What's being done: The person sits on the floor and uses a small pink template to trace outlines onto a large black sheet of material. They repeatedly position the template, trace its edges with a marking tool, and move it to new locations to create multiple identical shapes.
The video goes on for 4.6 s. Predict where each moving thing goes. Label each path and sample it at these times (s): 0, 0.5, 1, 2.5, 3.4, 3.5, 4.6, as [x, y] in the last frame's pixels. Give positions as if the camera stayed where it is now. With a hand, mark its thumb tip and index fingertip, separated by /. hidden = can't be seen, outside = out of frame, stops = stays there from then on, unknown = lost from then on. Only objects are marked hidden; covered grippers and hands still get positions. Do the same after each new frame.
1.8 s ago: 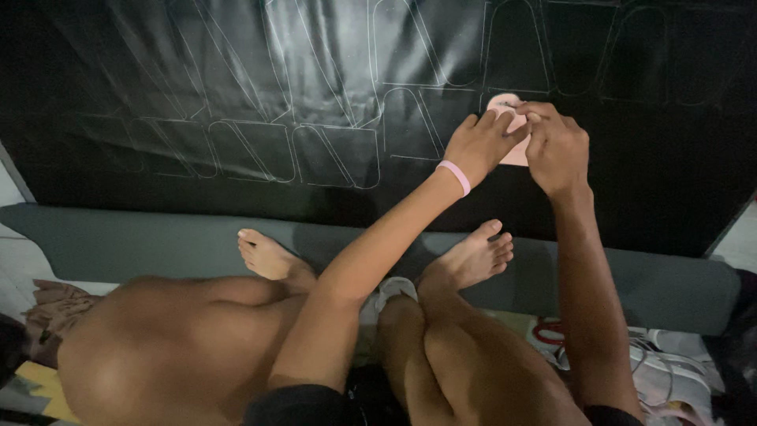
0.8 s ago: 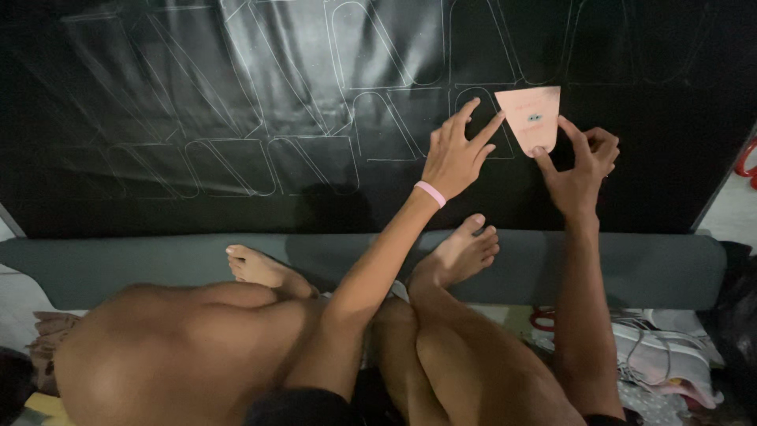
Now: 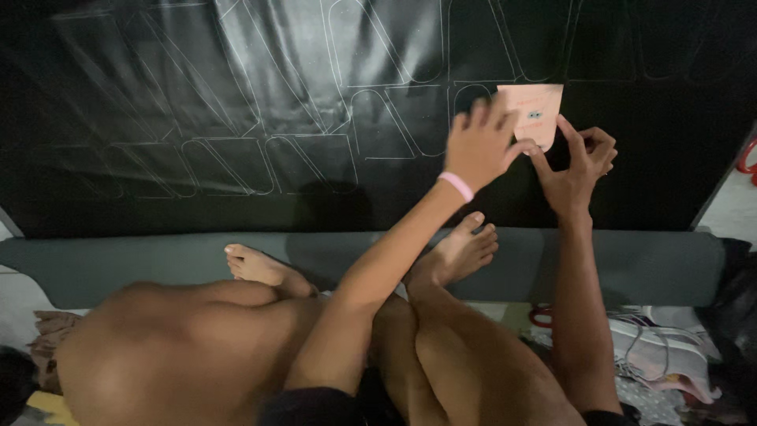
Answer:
pink template: [533, 115] [533, 113] [521, 115] [533, 118] [529, 111] [529, 113] [577, 117]
thin marking pen: hidden hidden hidden [547, 152] [543, 111] [540, 114] hidden
left hand: [516, 142]/[512, 108] [541, 138]/[566, 116] [536, 153]/[543, 140] [524, 144]/[545, 97] [519, 141]/[549, 84] [518, 145]/[554, 96] [528, 137]/[551, 113]
right hand: [530, 153]/[559, 125] [556, 164]/[543, 148] [524, 115]/[520, 98] [569, 166]/[559, 159] [567, 120]/[553, 114] [564, 125]/[550, 119] [549, 162]/[587, 141]

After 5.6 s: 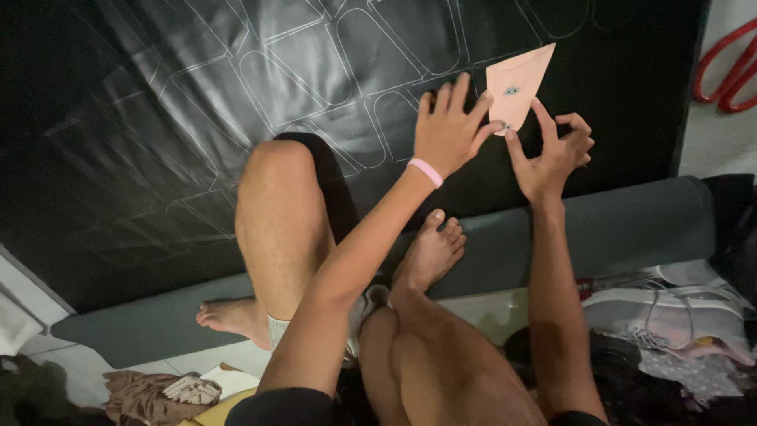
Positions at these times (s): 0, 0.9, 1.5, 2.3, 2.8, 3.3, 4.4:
pink template: [516, 89] [512, 98] [518, 84] [519, 95] [517, 97] [519, 97] [571, 91]
thin marking pen: hidden hidden [565, 57] [518, 138] [526, 101] [529, 105] hidden
left hand: [493, 125]/[489, 92] [509, 125]/[524, 107] [519, 120]/[524, 101] [498, 135]/[526, 85] [495, 137]/[526, 63] [493, 132]/[539, 91] [565, 103]/[557, 54]
right hand: [510, 139]/[536, 111] [511, 103]/[512, 81] [600, 83]/[580, 79] [550, 150]/[535, 145] [561, 113]/[545, 111] [556, 115]/[541, 113] [578, 139]/[610, 112]

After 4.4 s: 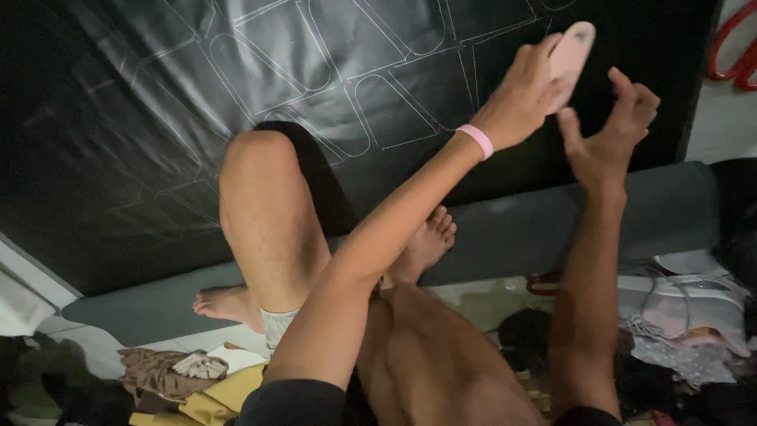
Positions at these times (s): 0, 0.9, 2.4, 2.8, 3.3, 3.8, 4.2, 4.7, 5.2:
thin marking pen: hidden hidden hidden hidden [616, 45] [551, 122] [592, 80] stops
left hand: [561, 80]/[553, 23] [515, 91]/[542, 73] [546, 91]/[573, 52] [540, 104]/[586, 86] [557, 104]/[578, 73] [545, 94]/[552, 93] [535, 99]/[546, 94] stops
right hand: [576, 118]/[612, 87] [580, 117]/[601, 78] [648, 61]/[658, 43] [564, 108]/[558, 108] [653, 78]/[630, 73] [595, 131]/[582, 134] [632, 93]/[615, 92] [632, 87]/[615, 89] [633, 80]/[623, 81]

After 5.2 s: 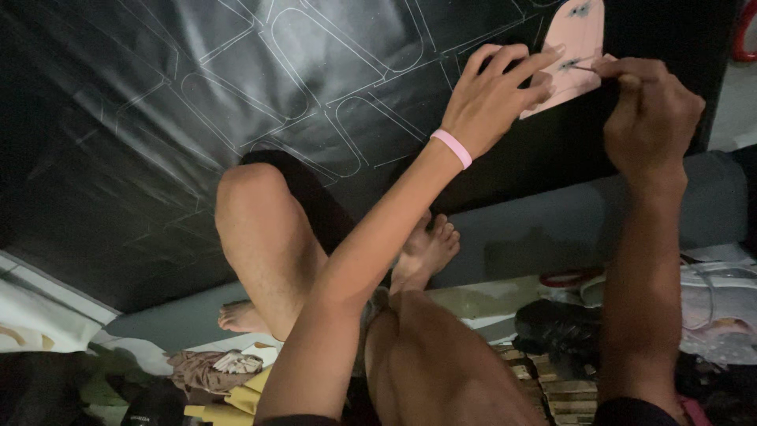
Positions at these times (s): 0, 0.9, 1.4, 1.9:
pink template: [569, 59] [569, 59] [585, 56] [636, 52]
thin marking pen: [585, 69] [601, 9] hidden hidden
left hand: [525, 94]/[540, 92] [519, 98]/[541, 93] [543, 96]/[581, 64] [590, 54]/[614, 23]
right hand: [634, 68]/[622, 70] [663, 17]/[635, 19] [734, 65]/[716, 49] [621, 88]/[698, 50]

